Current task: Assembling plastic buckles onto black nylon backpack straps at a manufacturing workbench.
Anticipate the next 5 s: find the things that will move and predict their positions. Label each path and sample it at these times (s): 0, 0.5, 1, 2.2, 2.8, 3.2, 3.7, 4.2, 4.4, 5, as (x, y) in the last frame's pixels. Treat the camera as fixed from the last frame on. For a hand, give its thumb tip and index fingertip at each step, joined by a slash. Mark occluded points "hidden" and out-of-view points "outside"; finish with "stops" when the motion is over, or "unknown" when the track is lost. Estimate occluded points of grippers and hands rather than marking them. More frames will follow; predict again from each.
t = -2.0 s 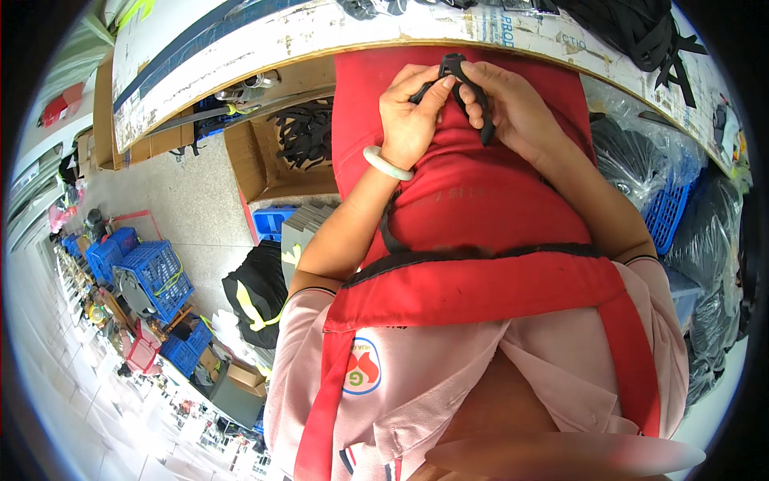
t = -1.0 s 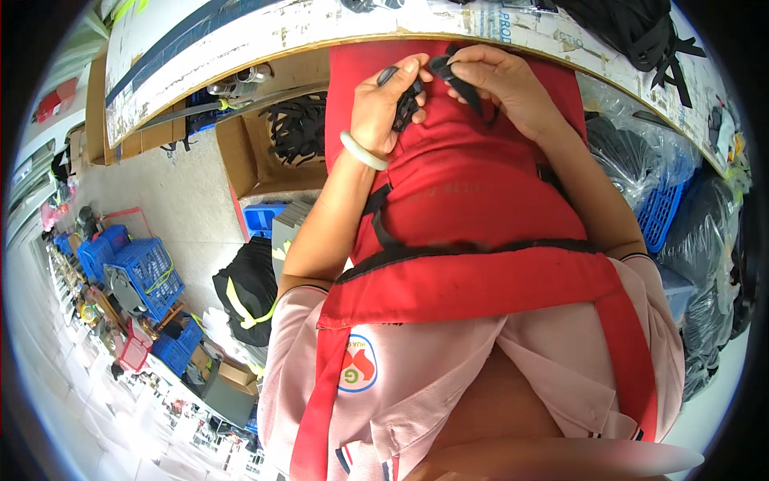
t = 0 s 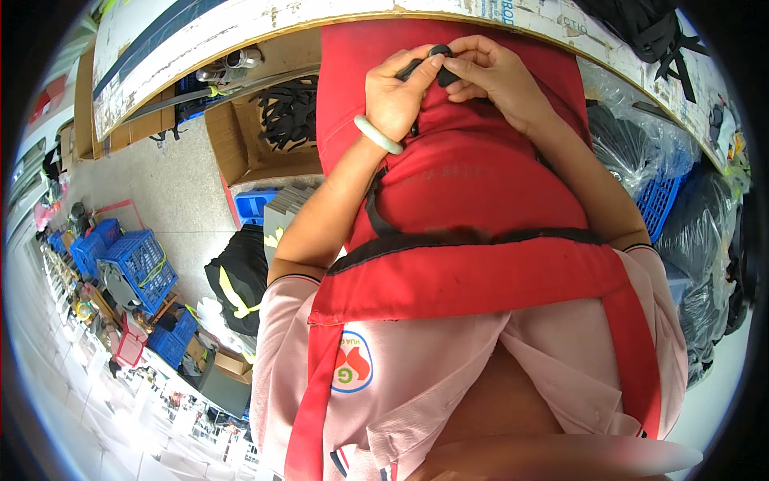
handful of black plastic buckles: (408, 72) (416, 77) (407, 105) (403, 69) (442, 79) (428, 52) (434, 112) (443, 50) (430, 48) (428, 48)
black nylon strap: (447, 75) (462, 80) (414, 56) hidden hidden hidden hidden hidden hidden hidden
black plastic buckle: (439, 53) (452, 64) (362, 36) hidden hidden hidden hidden hidden hidden hidden
black nylon strap: hidden hidden hidden hidden hidden hidden (585, 12) (529, 87) (517, 86) (516, 88)
black plastic buckle: hidden hidden hidden (403, 108) (474, 29) (463, 65) (457, 120) (468, 45) (461, 37) (460, 30)
left hand: (439, 63)/(440, 53) (449, 74)/(449, 64) (403, 60)/(416, 56) (389, 40)/(411, 40) (461, 44)/(469, 47) (456, 61)/(457, 63) (455, 126)/(461, 121) (476, 57)/(473, 49) (470, 50)/(467, 46) (460, 47)/(457, 36)
right hand: (453, 57)/(452, 53) (470, 52)/(466, 62) (388, 10)/(375, 7) (410, 105)/(409, 107) (488, 36)/(473, 37) (545, 17)/(542, 5) (588, 17)/(590, 5) (494, 47)/(492, 41) (487, 38)/(485, 40) (485, 30)/(478, 42)

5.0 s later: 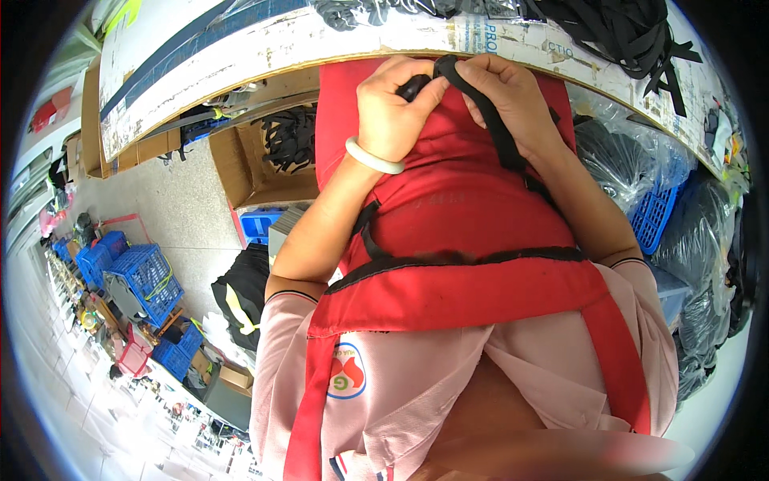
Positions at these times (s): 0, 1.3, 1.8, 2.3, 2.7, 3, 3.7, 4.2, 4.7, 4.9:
handful of black plastic buckles: (412, 88) (387, 84) (382, 109) (245, 184) (365, 149) (386, 136) (400, 127) (409, 118) (399, 100) (400, 102)
black nylon strap: (496, 124) (453, 107) (429, 113) hidden hidden hidden hidden hidden hidden hidden
black plastic buckle: (442, 67) (427, 73) (421, 93) hidden hidden hidden hidden hidden hidden hidden
black nylon strap: hidden hidden hidden hidden hidden hidden (548, 12) (567, 25) (482, 119) (477, 116)
black plastic buckle: hidden hidden hidden hidden (410, 109) (410, 100) (422, 90) (434, 85) (433, 73) (430, 70)
left hand: (443, 84)/(439, 74) (419, 77)/(421, 74) (416, 103)/(417, 88) (268, 166)/(268, 156) (384, 116)/(399, 115) (399, 104)/(404, 112) (409, 91)/(419, 100) (422, 83)/(433, 93) (432, 91)/(433, 75) (431, 89)/(428, 74)
right hand: (465, 68)/(460, 78) (447, 94)/(462, 106) (436, 83)/(439, 103) (389, 114)/(384, 110) (420, 108)/(408, 99) (461, 83)/(450, 69) (553, 17)/(546, 0) (575, 30)/(569, 13) (454, 77)/(447, 96) (451, 65)/(441, 84)

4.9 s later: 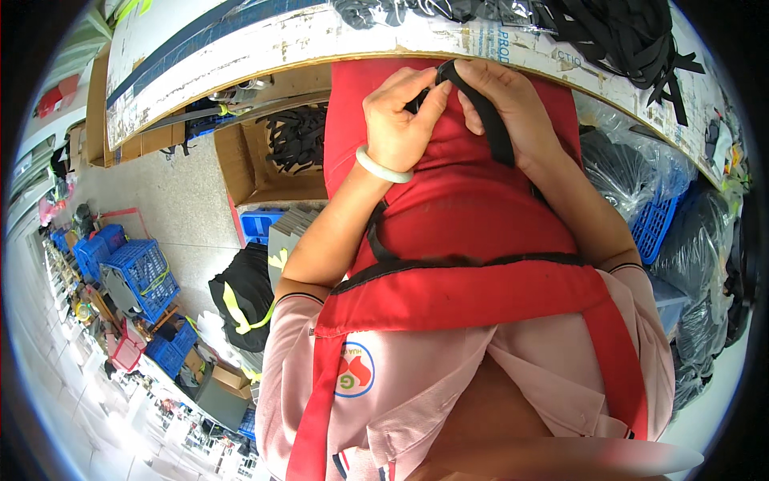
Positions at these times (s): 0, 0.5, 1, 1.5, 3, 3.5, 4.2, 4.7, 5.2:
handful of black plastic buckles: (415, 102) (412, 120) (394, 100) (257, 187) (405, 158) (421, 114) (407, 106) (419, 113) (415, 119)
black nylon strap: (490, 118) (473, 129) (448, 100) (352, 132) hidden hidden hidden hidden hidden
black plastic buckle: (445, 72) (434, 84) (435, 81) (269, 173) hidden hidden hidden hidden hidden
black nylon strap: hidden hidden hidden hidden (595, 83) (508, 144) (488, 142) stops
black plastic buckle: hidden hidden hidden hidden (433, 116) (450, 113) (437, 93) (441, 100) (433, 104)
left hand: (445, 91)/(443, 75) (425, 83)/(435, 82) (432, 92)/(430, 78) (256, 167)/(261, 155) (427, 116)/(431, 112) (453, 119)/(447, 110) (436, 104)/(433, 99) (435, 113)/(434, 99) (436, 115)/(435, 103)
right hand: (467, 67)/(456, 86) (454, 91)/(446, 79) (454, 79)/(451, 73) (469, 81)/(467, 85) (519, 91)/(519, 81) (477, 112)/(471, 99) (469, 112)/(471, 123) (460, 114)/(463, 125) (446, 100)/(443, 110)

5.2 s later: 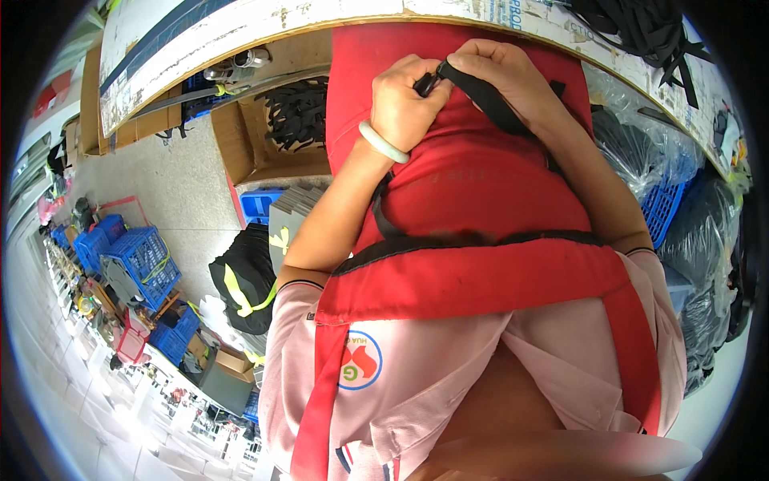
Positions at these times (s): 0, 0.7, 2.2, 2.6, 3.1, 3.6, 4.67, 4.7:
handful of black plastic buckles: (423, 84) (410, 102) hidden (401, 121) (423, 100) (421, 78) (404, 67) (404, 67)
black nylon strap: hidden hidden hidden hidden (575, 29) (504, 103) (462, 72) (462, 72)
black plastic buckle: hidden hidden (399, 101) (412, 63) (440, 66) (453, 60) (444, 46) (443, 46)
left hand: (445, 81)/(444, 69) (418, 61)/(426, 62) (430, 105)/(420, 64) (407, 72)/(416, 65) (431, 66)/(441, 75) (450, 72)/(449, 65) (439, 54)/(441, 50) (438, 55)/(440, 49)
right hand: (456, 64)/(453, 75) (450, 60)/(438, 60) (397, 98)/(396, 97) (432, 70)/(429, 75) (576, 32)/(576, 26) (479, 64)/(473, 81) (466, 68)/(482, 87) (464, 68)/(480, 87)

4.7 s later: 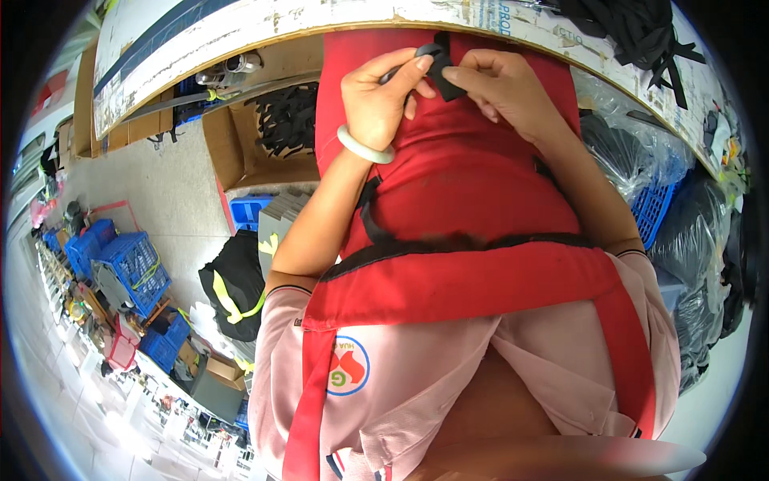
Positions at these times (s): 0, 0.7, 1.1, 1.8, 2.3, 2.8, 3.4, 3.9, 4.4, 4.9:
handful of black plastic buckles: (390, 76) hidden hidden (355, 129) (411, 120) (387, 108) (392, 104) (400, 109) (401, 106) (386, 96)
black nylon strap: (447, 79) (388, 111) (390, 107) hidden hidden hidden hidden hidden hidden hidden
black plastic buckle: (429, 54) (322, 127) (354, 142) hidden hidden hidden hidden hidden hidden hidden
black nylon strap: hidden hidden hidden (541, 49) (454, 95) (452, 80) (451, 104) (449, 115) (431, 88) (430, 90)
black plastic buckle: hidden hidden hidden (355, 97) (416, 79) (401, 74) (400, 75) (406, 80) (417, 79) (406, 70)
left hand: (424, 63)/(426, 57) (320, 124)/(333, 116) (334, 146)/(341, 133) (358, 101)/(363, 87) (425, 81)/(443, 84) (390, 70)/(411, 65) (393, 72)/(410, 65) (401, 75)/(415, 69) (408, 74)/(420, 72) (402, 64)/(408, 63)
right hand: (450, 75)/(465, 94) (435, 69)/(429, 80) (415, 76)/(414, 83) (542, 71)/(549, 66) (468, 111)/(465, 110) (464, 90)/(451, 89) (442, 80)/(434, 93) (432, 76)/(423, 77) (429, 75)/(419, 73) (434, 76)/(439, 84)

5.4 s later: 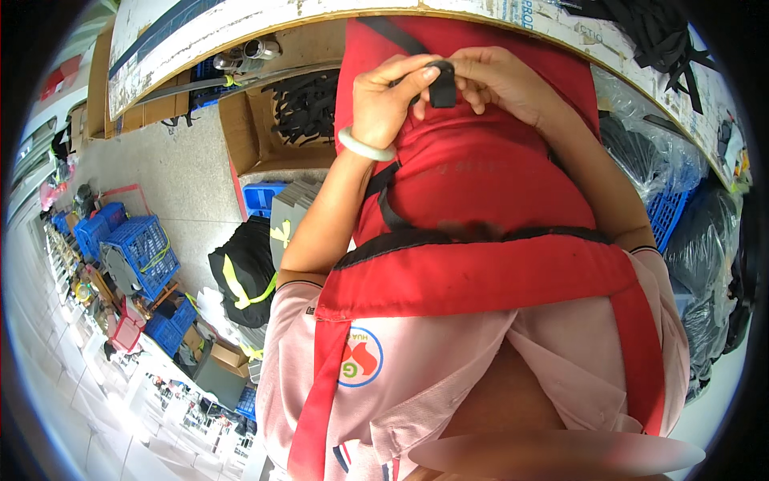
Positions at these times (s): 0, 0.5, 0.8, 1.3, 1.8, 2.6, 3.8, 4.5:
handful of black plastic buckles: (319, 115) (258, 147) (363, 114) (410, 104) (413, 105) (421, 98) (405, 83) hidden
black nylon strap: hidden (586, 9) (587, 20) (494, 105) (486, 111) (474, 100) (454, 82) (385, 95)
black plastic buckle: hidden hidden (367, 79) (424, 69) (427, 77) (429, 71) (443, 57) (304, 132)
left hand: (426, 73)/(428, 61) (251, 130)/(252, 115) (366, 86)/(373, 72) (411, 63)/(436, 60) (418, 70)/(438, 66) (429, 64)/(445, 65) (439, 71)/(438, 57) (290, 133)/(295, 121)
right hand: (449, 61)/(449, 80) (581, 21)/(581, 7) (577, 40)/(574, 27) (475, 71)/(468, 67) (445, 71)/(449, 94) (446, 55)/(432, 47) (454, 64)/(456, 58) (526, 37)/(522, 36)

